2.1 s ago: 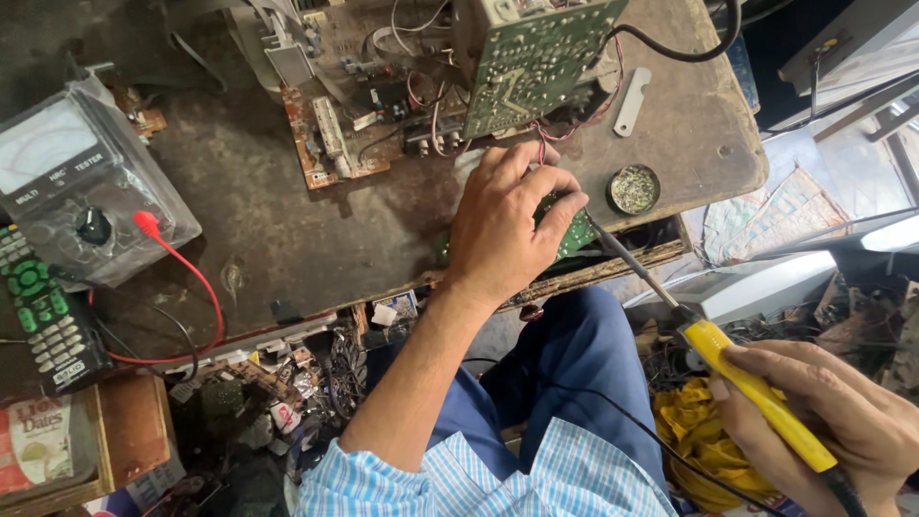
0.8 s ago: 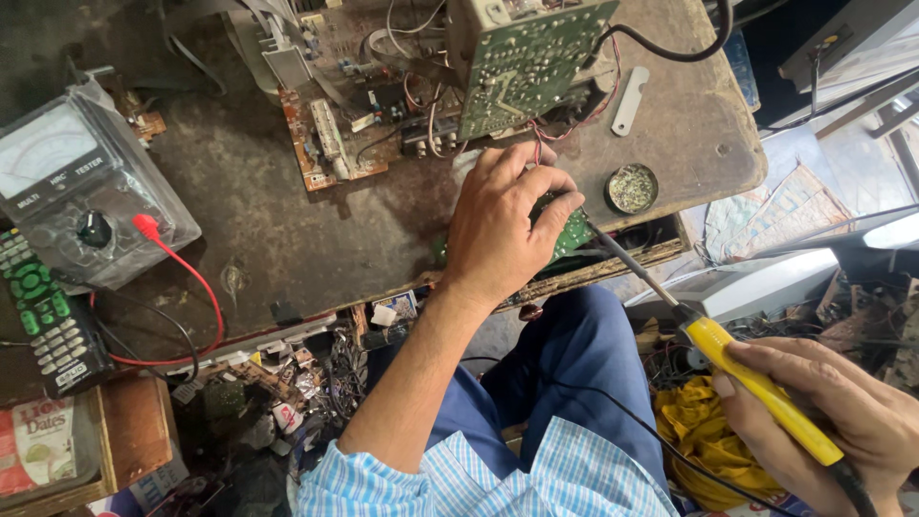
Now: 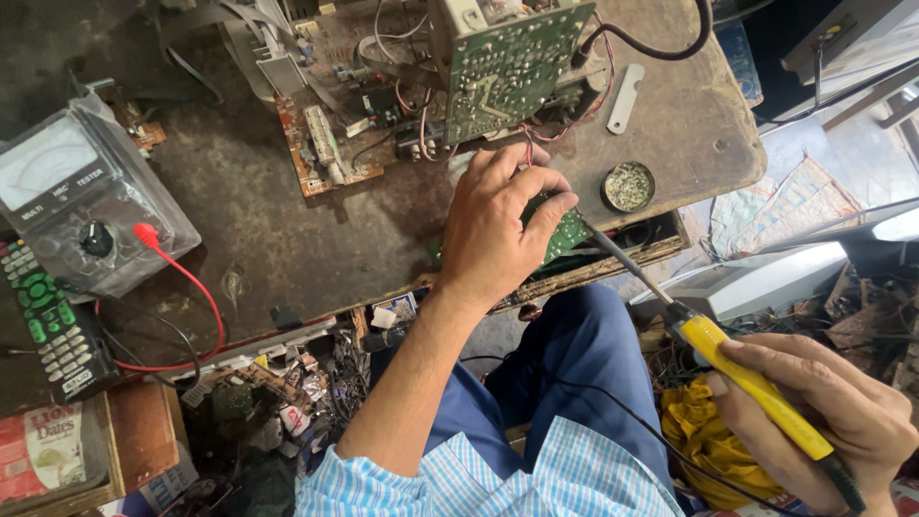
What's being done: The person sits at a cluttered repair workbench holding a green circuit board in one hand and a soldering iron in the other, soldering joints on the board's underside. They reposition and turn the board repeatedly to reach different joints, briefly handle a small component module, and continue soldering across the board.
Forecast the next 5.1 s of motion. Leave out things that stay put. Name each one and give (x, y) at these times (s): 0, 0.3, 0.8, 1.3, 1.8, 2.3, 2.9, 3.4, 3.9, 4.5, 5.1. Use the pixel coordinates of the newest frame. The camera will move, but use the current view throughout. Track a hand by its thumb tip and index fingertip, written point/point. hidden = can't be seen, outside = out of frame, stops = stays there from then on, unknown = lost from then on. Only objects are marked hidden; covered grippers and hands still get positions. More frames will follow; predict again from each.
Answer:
green circuit board: (546, 237) (546, 237) (542, 241) (539, 236) (546, 247) (560, 246) (564, 247) (571, 252) (568, 263) stops
yellow soldering iron: (714, 345) (751, 346) (700, 363) (711, 345) (668, 352) (622, 336) (624, 332) (620, 329) (623, 332) (625, 331) (632, 320)
twisted red and black wire: (566, 129) (562, 134) (560, 135) (554, 137) (511, 141) (499, 145) stops
left hand: (573, 200)/(559, 193) (564, 177)/(550, 159) (560, 190)/(529, 189) (552, 187)/(532, 184) (532, 191)/(505, 192) (533, 194)/(508, 203) (533, 198)/(508, 202) (542, 204)/(525, 200) stops
right hand: (723, 374)/(740, 342) (761, 381)/(780, 356) (709, 407)/(728, 369) (729, 379)/(740, 354) (682, 389)/(696, 364) (645, 365)/(649, 345) (642, 363)/(648, 337) (637, 362)/(642, 335) (637, 366)/(642, 340) (640, 367)/(648, 339) (657, 346)/(655, 321)

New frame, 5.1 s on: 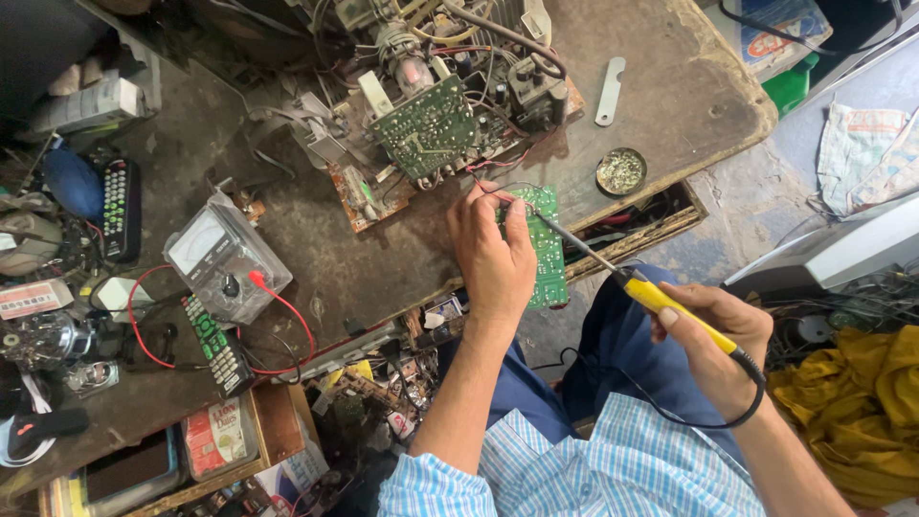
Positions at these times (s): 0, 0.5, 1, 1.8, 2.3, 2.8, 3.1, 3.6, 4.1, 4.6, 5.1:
green circuit board: (538, 247) (541, 246) (540, 244) (540, 246) (529, 248) (525, 250) (525, 249) (530, 250) (526, 246) (597, 430) (597, 434)
yellow soldering iron: (642, 292) (639, 293) (636, 297) (632, 298) (630, 298) (630, 295) (630, 294) (630, 289) (751, 250) (718, 245) (780, 248)
twisted red and black wire: (491, 165) (492, 165) (492, 163) (490, 165) (482, 165) (544, 163) stops
left hand: (520, 204)/(509, 203) (526, 203)/(513, 199) (523, 201)/(511, 199) (519, 204)/(508, 196) (490, 217)/(473, 188) (494, 253)/(478, 232) (511, 286)/(485, 264) (523, 298)/(511, 274) (516, 291)/(516, 273) (580, 513)/(594, 416) outside/(555, 405)
right hand: (669, 313)/(665, 290) (661, 327)/(664, 300) (659, 324)/(661, 300) (658, 327)/(658, 301) (655, 327)/(656, 301) (654, 323)/(655, 297) (657, 320)/(654, 294) (656, 316)/(654, 289) (785, 274)/(781, 253) (746, 259)/(735, 240) (822, 281)/(823, 261)

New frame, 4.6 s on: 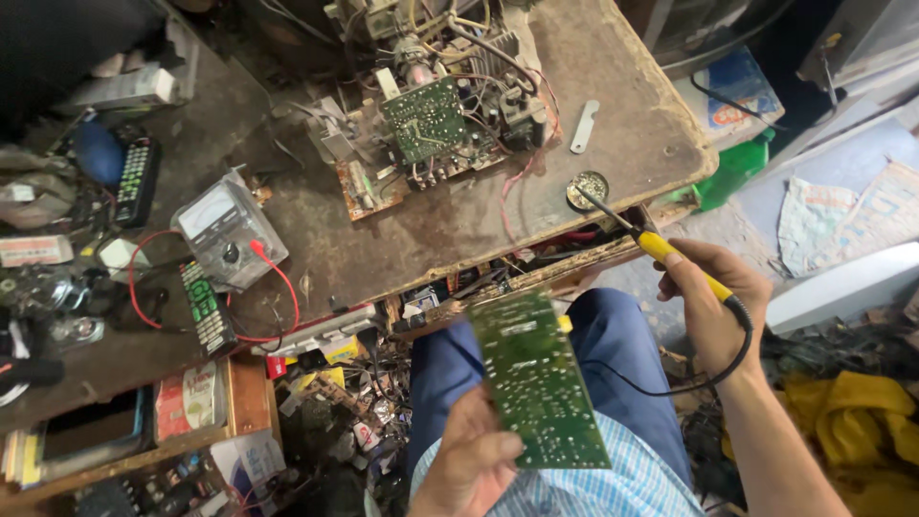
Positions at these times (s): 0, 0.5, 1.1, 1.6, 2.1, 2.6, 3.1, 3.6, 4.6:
green circuit board: (536, 381) (528, 359) (461, 358) (492, 369) (561, 380) (550, 343) (540, 312) (538, 307) (550, 299)
yellow soldering iron: (656, 247) (703, 249) (620, 282) (591, 271) (678, 268) (699, 265) (686, 382) (677, 380) (695, 374)
left hand: (512, 444)/(536, 374) (499, 455)/(499, 339) (441, 404)/(400, 378) (447, 383)/(460, 335) (531, 344)/(551, 329) (519, 288)/(533, 285) (479, 250)/(511, 256) (483, 255)/(503, 276) (486, 237)/(516, 257)
right hand: (677, 259)/(671, 245) (733, 276)/(736, 262) (621, 359)/(637, 284) (555, 333)/(565, 293) (624, 335)/(648, 294) (680, 328)/(684, 286) (706, 413)/(729, 384) (697, 410)/(715, 374) (715, 403)/(735, 366)

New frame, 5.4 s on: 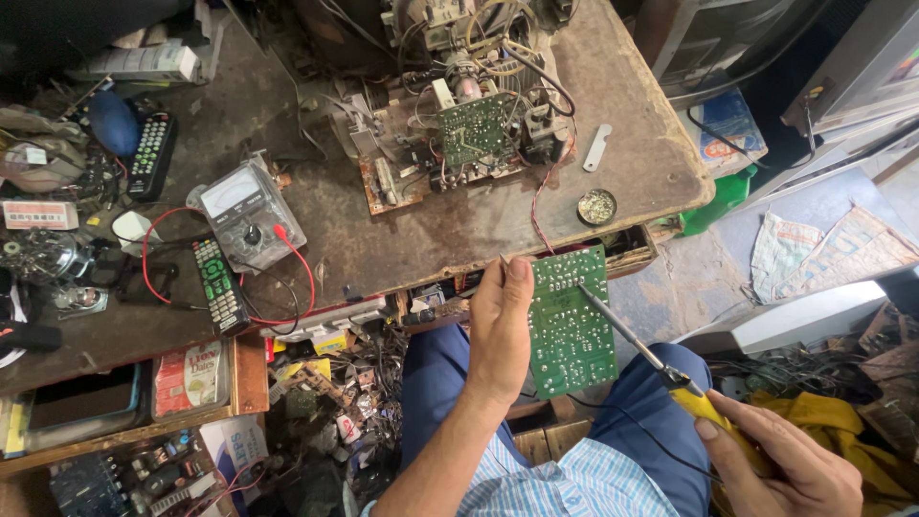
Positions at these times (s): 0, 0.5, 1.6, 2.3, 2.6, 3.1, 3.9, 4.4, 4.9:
green circuit board: (570, 322) (570, 321) (547, 328) (562, 322) (562, 322) (565, 324) stops
yellow soldering iron: (689, 398) (690, 398) (656, 251) (698, 392) (694, 386) (695, 387) (697, 390) (735, 393) (705, 390)
left hand: (517, 263)/(541, 279) (519, 264)/(543, 274) (488, 273)/(511, 292) (501, 265)/(526, 287) (505, 268)/(529, 286) (512, 267)/(533, 284) (514, 268)/(538, 282) (496, 265)/(540, 270) (512, 271)/(536, 293)
right hand: (705, 426)/(724, 393) (707, 426)/(726, 395) (667, 263)/(677, 248) (716, 422)/(733, 387) (714, 416)/(730, 381) (714, 418)/(730, 383) (717, 422)/(732, 387) (759, 420)/(781, 386) (726, 421)/(744, 388)

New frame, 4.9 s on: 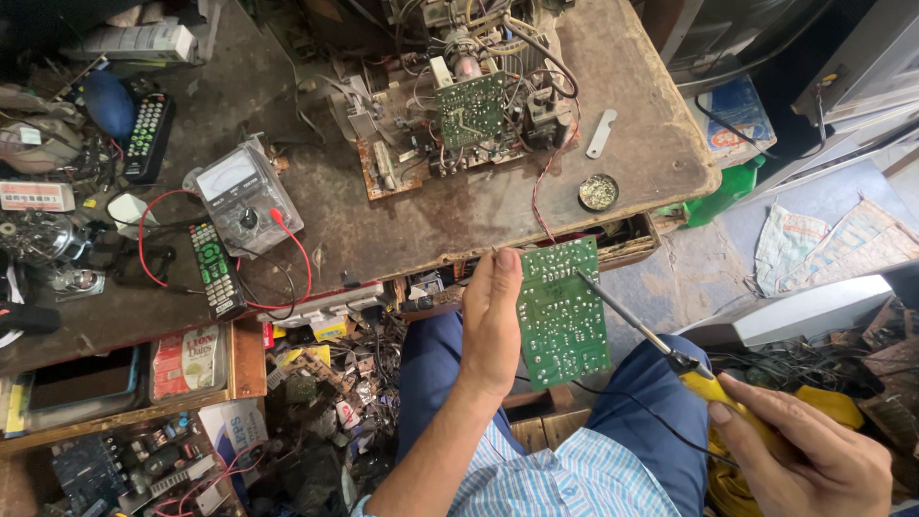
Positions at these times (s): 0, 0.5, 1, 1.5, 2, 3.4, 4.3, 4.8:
green circuit board: (561, 312) (563, 314) (566, 313) (565, 313) (567, 317) (578, 325) (607, 299) (615, 294)
yellow soldering iron: (698, 379) (691, 384) (707, 381) (705, 376) (709, 378) (707, 382) (703, 325) (764, 251)
left hand: (503, 255)/(528, 279) (508, 256)/(533, 274) (514, 253)/(534, 273) (520, 255)/(533, 274) (525, 260)/(535, 277) (538, 266)/(552, 277) (528, 283)/(556, 254) (524, 278)/(573, 279)
right hand: (718, 410)/(737, 377) (714, 410)/(725, 378) (723, 438)/(717, 421) (732, 435)/(735, 396) (733, 426)/(732, 404) (728, 398)/(728, 369) (660, 356)/(673, 341) (696, 288)/(727, 264)

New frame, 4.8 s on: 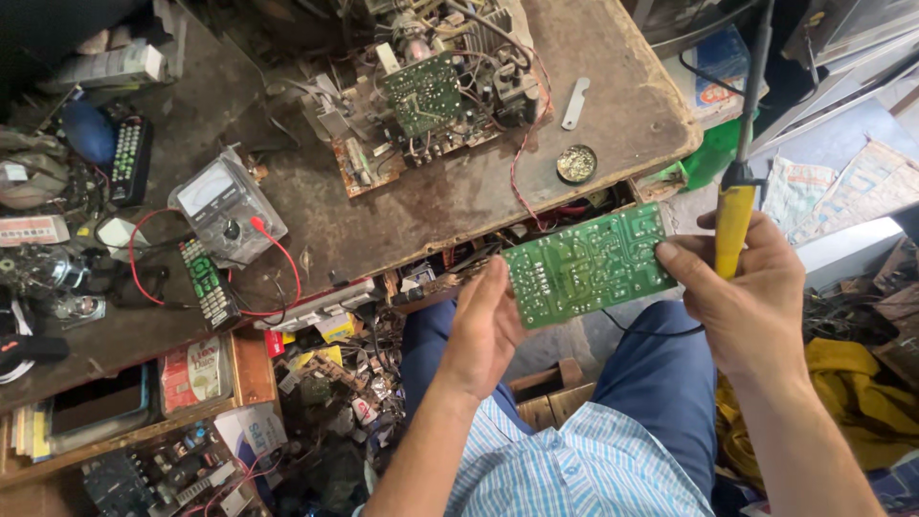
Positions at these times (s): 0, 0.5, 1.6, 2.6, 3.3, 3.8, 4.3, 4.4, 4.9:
green circuit board: (590, 264) (585, 253) (575, 221) (572, 217) (569, 212) (579, 219) (581, 216) stops
yellow soldering iron: (737, 204) (745, 230) (681, 352) (670, 357) (680, 352) stops
left hand: (495, 259)/(547, 254) (495, 244)/(543, 240) (495, 234)/(534, 216) (495, 232)/(532, 211) (505, 237)/(529, 211) (492, 236)/(534, 217) stops
right hand: (672, 249)/(702, 222) (721, 266)/(742, 238) (694, 388)/(704, 350) (687, 383)/(699, 348) (689, 380)/(699, 352) (695, 390)/(710, 354) (698, 387)/(711, 354) (696, 386)/(710, 354) (702, 379)/(718, 346)

